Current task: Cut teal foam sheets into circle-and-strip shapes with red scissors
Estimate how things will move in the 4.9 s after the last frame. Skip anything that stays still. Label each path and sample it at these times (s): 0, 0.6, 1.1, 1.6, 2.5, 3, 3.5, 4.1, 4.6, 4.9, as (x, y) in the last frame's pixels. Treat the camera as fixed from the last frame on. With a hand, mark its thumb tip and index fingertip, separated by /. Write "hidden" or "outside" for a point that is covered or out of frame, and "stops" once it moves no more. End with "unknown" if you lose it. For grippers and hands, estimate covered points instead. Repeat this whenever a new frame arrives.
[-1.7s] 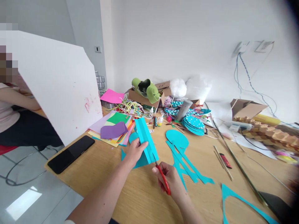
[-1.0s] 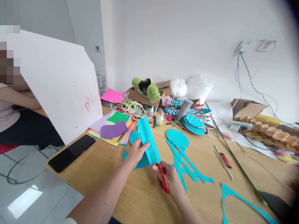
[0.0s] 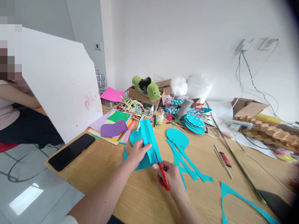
teal foam sheet with creases and a round cutout: (148, 147) (148, 149) (150, 151) (151, 152) (153, 154) (152, 158) (153, 160) (152, 161) (152, 163) (152, 163)
left hand: (153, 144)/(151, 145) (154, 146)/(150, 148) (156, 148)/(151, 151) (157, 150)/(153, 153) (159, 152)/(155, 155) (157, 150)/(154, 153) (158, 152)/(156, 154) (157, 149)/(155, 151) (158, 151)/(156, 153) (158, 151)/(157, 152)

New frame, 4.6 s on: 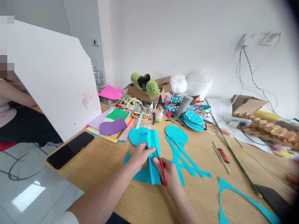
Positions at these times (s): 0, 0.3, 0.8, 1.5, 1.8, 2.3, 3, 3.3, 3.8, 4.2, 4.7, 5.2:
teal foam sheet with creases and a round cutout: (151, 160) (151, 160) (152, 163) (153, 164) (152, 165) (152, 167) (153, 170) (152, 172) (153, 174) (153, 176) (148, 177) (149, 179)

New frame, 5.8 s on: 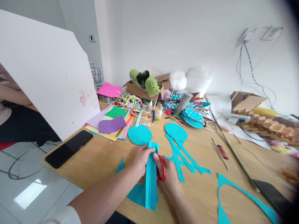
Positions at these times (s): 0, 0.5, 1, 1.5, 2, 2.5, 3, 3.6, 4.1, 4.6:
red scissors: (162, 165) (161, 165) (161, 165) (162, 165) (163, 164) (167, 159) (170, 158) (160, 167) stops
teal foam sheet with creases and a round cutout: (150, 179) (149, 180) (151, 181) (151, 181) (151, 179) (154, 164) (154, 149) (138, 133) (140, 136) (142, 138)
narrow teal foam strip: hidden (157, 190) (158, 185) (158, 185) (156, 184) (154, 183) stops
left hand: (156, 150)/(154, 150) (155, 147)/(150, 149) (155, 149)/(151, 149) (155, 149)/(152, 149) (155, 147)/(151, 149) (155, 142)/(151, 145) (157, 148)/(152, 149) (141, 134)/(137, 136) (145, 136)/(139, 138) (146, 137)/(141, 139)
right hand: (152, 154)/(156, 167) (151, 155)/(155, 167) (152, 155)/(157, 166) (153, 154)/(157, 166) (157, 152)/(158, 165) (157, 154)/(162, 157) (160, 153)/(164, 155) (151, 161)/(159, 166) (149, 161)/(155, 169) (148, 161)/(155, 169)

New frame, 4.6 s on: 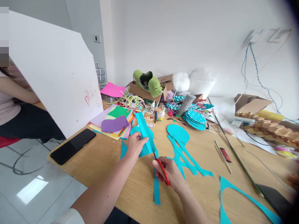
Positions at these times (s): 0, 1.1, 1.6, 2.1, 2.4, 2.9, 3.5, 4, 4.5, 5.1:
teal foam sheet with creases and a round cutout: (145, 138) (145, 138) (145, 138) (145, 138) (145, 138) (147, 140) (148, 142) (150, 143) (151, 145) (152, 146)
left hand: (149, 138)/(143, 139) (149, 138)/(144, 140) (149, 138)/(144, 140) (149, 139)/(145, 140) (149, 138)/(145, 140) (150, 139)/(145, 141) (150, 141)/(146, 143) (152, 143)/(147, 145) (154, 144)/(148, 146) (155, 146)/(150, 147)
right hand: (151, 161)/(157, 169) (151, 160)/(157, 169) (151, 160)/(157, 169) (151, 160)/(158, 169) (150, 160)/(159, 169) (151, 161)/(159, 168) (152, 159)/(159, 168) (153, 158)/(160, 168) (153, 158)/(160, 167) (154, 155)/(160, 166)

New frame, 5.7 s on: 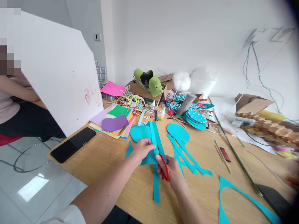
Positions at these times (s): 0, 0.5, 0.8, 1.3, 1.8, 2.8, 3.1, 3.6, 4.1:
teal foam sheet with creases and a round cutout: (153, 147) (151, 148) (152, 149) (152, 150) (153, 152) (152, 155) (153, 155) (153, 156) (153, 158)

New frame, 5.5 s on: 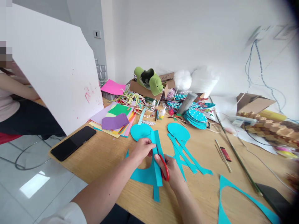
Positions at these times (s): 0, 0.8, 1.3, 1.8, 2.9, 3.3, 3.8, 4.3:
teal foam sheet with creases and a round cutout: (154, 162) (155, 165) (154, 166) (155, 168) (154, 172) (153, 171) (155, 173) (156, 174)

